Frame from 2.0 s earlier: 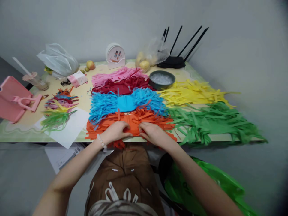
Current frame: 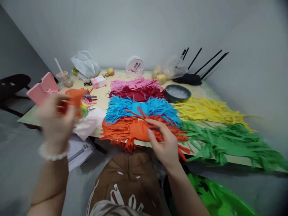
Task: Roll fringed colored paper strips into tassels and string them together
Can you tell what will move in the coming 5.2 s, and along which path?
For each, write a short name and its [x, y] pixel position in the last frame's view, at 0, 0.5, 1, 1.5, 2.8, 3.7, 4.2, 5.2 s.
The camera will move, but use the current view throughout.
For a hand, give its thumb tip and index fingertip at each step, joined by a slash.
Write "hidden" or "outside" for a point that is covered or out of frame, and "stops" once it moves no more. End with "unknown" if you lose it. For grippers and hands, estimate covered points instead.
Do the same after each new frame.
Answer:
orange fringed paper sheet: [74, 99] [128, 128] [136, 125] [135, 124] [142, 127] [142, 125] [141, 125] [140, 124]
left hand: [82, 110]/[88, 113] [117, 124]/[121, 125] [113, 118]/[123, 113] [114, 119]/[114, 125] [136, 122]/[132, 123] [135, 121]/[125, 126] [135, 122]/[125, 125] [122, 118]/[121, 125]
right hand: [149, 130]/[146, 122] [145, 128]/[131, 123] [163, 125]/[144, 115] [166, 124]/[145, 122] [152, 120]/[150, 123] [154, 122]/[159, 127] [151, 124]/[160, 130] [160, 128]/[157, 130]

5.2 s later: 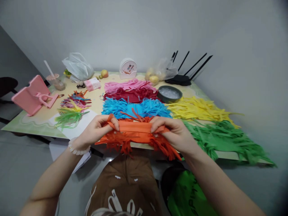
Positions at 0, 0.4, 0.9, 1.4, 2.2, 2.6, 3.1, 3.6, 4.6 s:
orange fringed paper sheet: [135, 128] [134, 128] [135, 129] [134, 129] [134, 129] [134, 128] [136, 138] [134, 131] [121, 107]
left hand: [117, 123]/[116, 130] [124, 128]/[113, 134] [125, 127]/[121, 127] [120, 128]/[123, 130] [124, 128]/[122, 130] [122, 129]/[125, 129] [130, 136]/[134, 136] [128, 132]/[133, 133] [113, 96]/[115, 97]
right hand: [155, 131]/[152, 134] [146, 128]/[149, 130] [147, 128]/[148, 129] [148, 127]/[147, 129] [146, 130]/[144, 129] [146, 130]/[144, 131] [149, 139]/[140, 145] [137, 134]/[132, 136] [138, 94]/[136, 98]

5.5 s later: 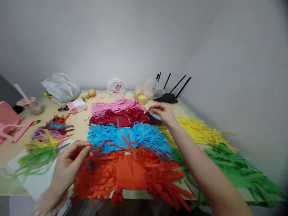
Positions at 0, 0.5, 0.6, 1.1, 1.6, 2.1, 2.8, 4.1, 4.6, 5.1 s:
orange fringed paper sheet: [90, 159] [110, 175] [110, 179] [115, 191] [116, 197] [116, 200] [109, 207] [28, 171] stops
small clear plastic ring: [150, 111] [98, 184] [96, 191] [104, 203] [106, 209] [107, 210] [100, 207] hidden hidden hidden
left hand: [91, 146]/[92, 147] [98, 185]/[101, 185] [95, 191]/[100, 191] [98, 209]/[107, 203] [104, 210]/[107, 211] [106, 206]/[109, 204] [98, 214]/[102, 210] [93, 162]/[93, 158] [123, 149]/[127, 146] [149, 185]/[145, 187]
right hand: [150, 108]/[149, 109] [100, 189]/[106, 178] [99, 194]/[103, 186] [105, 206]/[111, 191] [109, 212]/[112, 199] [109, 211]/[109, 197] [102, 205]/[102, 209] [130, 149]/[127, 143] [151, 146]/[145, 139] [131, 144]/[127, 143]

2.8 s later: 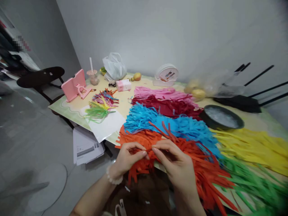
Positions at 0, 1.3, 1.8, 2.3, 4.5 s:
orange fringed paper sheet: [144, 159] [90, 115] stops
blue fringed paper sheet: [166, 125] [166, 125] [166, 125] [166, 125] [129, 88]
left hand: [149, 152]/[146, 154] [139, 124]/[138, 123] [163, 128]/[166, 128] [188, 163]/[181, 163] [120, 79]/[118, 84]
right hand: [153, 148]/[153, 150] [170, 131]/[167, 126] [206, 133]/[201, 125] [175, 126]/[170, 124] [173, 112]/[174, 110]

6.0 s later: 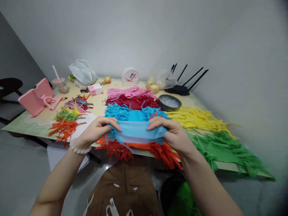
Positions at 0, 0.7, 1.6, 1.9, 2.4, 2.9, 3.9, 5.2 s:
blue fringed paper sheet: [135, 130] [143, 129] [139, 130] [139, 130] [138, 131] [138, 133] [141, 137] [139, 134]
left hand: [115, 128]/[120, 131] [134, 131]/[122, 133] [135, 130]/[121, 128] [131, 130]/[121, 130] [128, 128]/[123, 133] [124, 130]/[130, 129] [132, 135]/[126, 139] [127, 133]/[130, 132]
right hand: [158, 134]/[148, 132] [163, 136]/[148, 117] [144, 131]/[155, 135] [149, 131]/[154, 133] [151, 134]/[150, 131] [151, 135]/[152, 137] [154, 140]/[154, 142] [149, 135]/[148, 136]

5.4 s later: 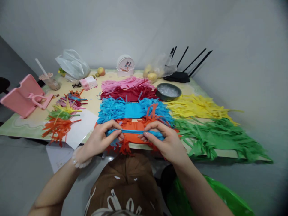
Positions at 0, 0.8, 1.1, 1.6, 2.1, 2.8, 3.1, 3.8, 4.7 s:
blue fringed paper sheet: [133, 132] [131, 135] [132, 138] [128, 129] [126, 105] [102, 121] [103, 124] [107, 138] [114, 147]
small clear plastic ring: hidden hidden hidden hidden hidden hidden [157, 82] [114, 132] [119, 132]
left hand: [122, 131]/[122, 134] [123, 134]/[128, 133] [127, 137]/[128, 139] [122, 127]/[128, 126] [123, 106]/[124, 105] [100, 111]/[98, 115] [105, 112]/[104, 113] [110, 132]/[112, 133] [116, 136]/[118, 132]
right hand: [143, 132]/[143, 132] [146, 137]/[136, 141] [146, 144]/[135, 144] [126, 131]/[127, 134] [125, 107]/[123, 104] [162, 88]/[164, 88] [157, 83]/[156, 83] [113, 132]/[116, 130] [118, 133]/[120, 127]

